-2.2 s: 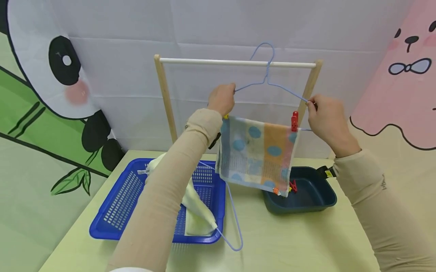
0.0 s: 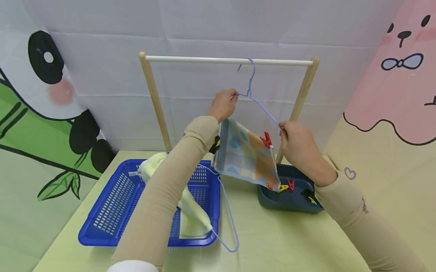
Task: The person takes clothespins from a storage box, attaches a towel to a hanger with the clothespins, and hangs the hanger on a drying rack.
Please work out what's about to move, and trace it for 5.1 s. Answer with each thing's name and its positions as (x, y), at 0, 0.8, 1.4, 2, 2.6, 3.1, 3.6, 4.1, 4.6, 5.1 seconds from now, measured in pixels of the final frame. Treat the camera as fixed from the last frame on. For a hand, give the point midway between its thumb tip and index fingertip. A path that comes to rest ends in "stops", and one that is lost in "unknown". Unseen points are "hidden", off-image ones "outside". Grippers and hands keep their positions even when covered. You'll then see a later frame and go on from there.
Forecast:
blue wire hanger: (252, 107) (249, 110) (245, 113) (250, 111) (254, 108) stops
checked towel with blue dots: (245, 155) (238, 155) (233, 157) (241, 154) (246, 153) stops
blue wire hanger: (221, 187) (221, 187) (221, 187) (221, 187) (221, 187) (221, 187) (219, 184) (218, 185) (214, 185) (209, 180)
pale yellow towel: (187, 201) (187, 201) (187, 201) (187, 201) (187, 201) (187, 201) (187, 201) (187, 201) (180, 203) (177, 201)
red clothespin: (266, 140) (251, 143) (237, 143) (258, 142) (272, 136) (277, 130) stops
left hand: (233, 96) (234, 94) (233, 94) (213, 105) (201, 151) (202, 167) (203, 172) (207, 176) (204, 177) (201, 171)
right hand: (273, 129) (255, 135) (242, 137) (268, 134) (286, 152) (291, 177) (283, 189) (278, 191) stops

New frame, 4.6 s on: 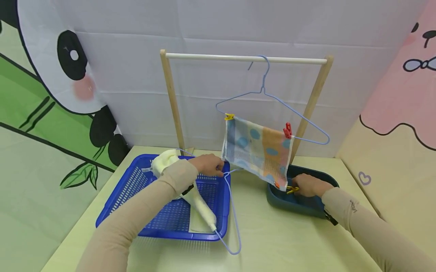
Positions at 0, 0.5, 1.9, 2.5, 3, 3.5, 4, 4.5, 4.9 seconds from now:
blue wire hanger: (225, 181) (221, 176) (211, 168) (207, 162) (204, 155) (203, 145) (201, 139) stops
pale yellow towel: (193, 196) (191, 194) (190, 193) (194, 190) (196, 186) (199, 180) (197, 173) (192, 171) (196, 171)
yellow clothespin: (293, 190) (289, 191) (290, 193) (293, 189) (298, 185) (300, 186) (291, 189) (281, 185) (260, 184)
left hand: (215, 174) (212, 168) (206, 157) (204, 147) (202, 141) (201, 131) (199, 126) stops
right hand: (287, 193) (286, 193) (287, 195) (289, 191) (291, 183) (292, 184) (282, 189) (272, 185) (252, 183)

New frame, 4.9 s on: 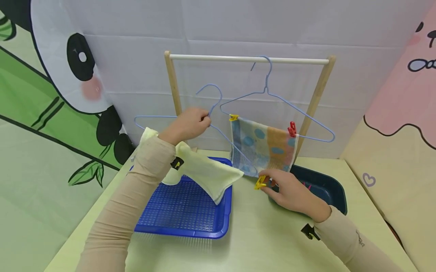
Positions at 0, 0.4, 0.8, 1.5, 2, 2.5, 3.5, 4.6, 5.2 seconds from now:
blue wire hanger: (204, 136) (203, 134) (201, 132) (201, 130) (202, 127) (202, 127) (200, 128) stops
yellow clothespin: (260, 182) (251, 170) (249, 165) (248, 161) (248, 158) (247, 159) (247, 154) stops
left hand: (200, 123) (199, 121) (194, 118) (196, 117) (198, 113) (198, 113) (196, 114) (195, 118) (195, 118)
right hand: (253, 182) (245, 170) (241, 166) (242, 162) (242, 160) (241, 161) (238, 156) (260, 168) (275, 176)

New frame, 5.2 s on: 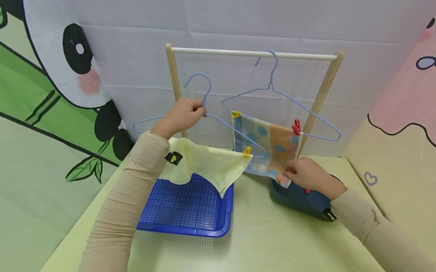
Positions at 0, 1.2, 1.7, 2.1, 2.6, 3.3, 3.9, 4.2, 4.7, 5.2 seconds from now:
blue wire hanger: (202, 127) (201, 130) (200, 131) (202, 130) (203, 131) (202, 127) (204, 121) (208, 121) (215, 123) (218, 123)
pale yellow towel: (200, 162) (200, 163) (200, 163) (201, 163) (201, 163) (201, 161) (203, 159) (208, 159) (216, 161) (219, 162)
yellow clothespin: (247, 153) (246, 155) (246, 154) (247, 154) (246, 155) (247, 153) (253, 145) (260, 142) (269, 143) (273, 140)
red clothespin: (307, 190) (307, 190) (307, 190) (308, 189) (315, 194) (311, 196) (310, 193) (311, 194) (309, 191) (296, 183)
left hand: (197, 114) (197, 117) (195, 118) (196, 118) (195, 120) (196, 115) (202, 107) (205, 107) (213, 109) (215, 110)
right hand: (278, 174) (301, 180) (300, 183) (299, 187) (300, 191) (295, 190) (295, 186) (297, 189) (293, 186) (281, 183)

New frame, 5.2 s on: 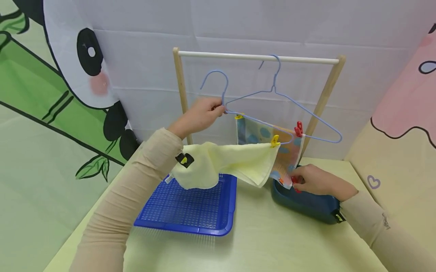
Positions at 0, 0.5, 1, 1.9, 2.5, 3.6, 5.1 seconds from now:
blue wire hanger: (222, 124) (225, 126) (226, 129) (227, 130) stops
pale yellow towel: (223, 161) (225, 162) (224, 166) (217, 171) (215, 174) (236, 157) (241, 160)
yellow clothespin: (275, 141) (279, 141) (279, 142) (279, 134) (279, 132) (279, 125) (281, 125)
red clothespin: (297, 183) (281, 181) (258, 175) (227, 162) (221, 164) (211, 174) (205, 181)
left hand: (220, 111) (222, 113) (222, 118) (227, 119) (228, 118) (229, 117) (233, 119)
right hand: (283, 184) (268, 182) (251, 178) (221, 165) (215, 167) (208, 175) (201, 183)

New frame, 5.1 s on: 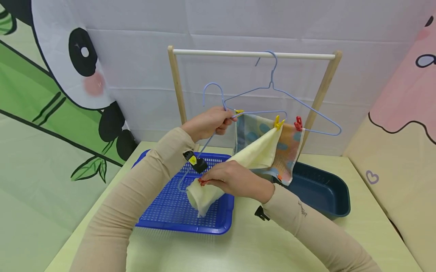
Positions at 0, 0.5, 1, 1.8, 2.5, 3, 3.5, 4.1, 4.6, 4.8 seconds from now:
blue wire hanger: (227, 129) (227, 129) (227, 129) (221, 131) (213, 131) (213, 134) (214, 133) (218, 130) (224, 125) (229, 123)
pale yellow towel: (238, 159) (238, 159) (237, 159) (218, 168) (218, 164) (221, 163) (223, 164) (225, 164) (232, 164) (236, 164)
yellow clothespin: (278, 122) (278, 122) (278, 122) (278, 134) (273, 147) (269, 156) (269, 159) (272, 158) (278, 155) (282, 155)
red clothespin: (202, 181) (202, 181) (202, 181) (184, 171) hidden hidden hidden (179, 148) hidden hidden
left hand: (229, 117) (229, 117) (229, 118) (223, 121) (214, 120) (213, 122) (216, 122) (210, 123) (207, 118) (211, 114)
right hand: (198, 183) (197, 184) (198, 184) (214, 179) (244, 154) (260, 141) (260, 149) (264, 146) (269, 143) (274, 142)

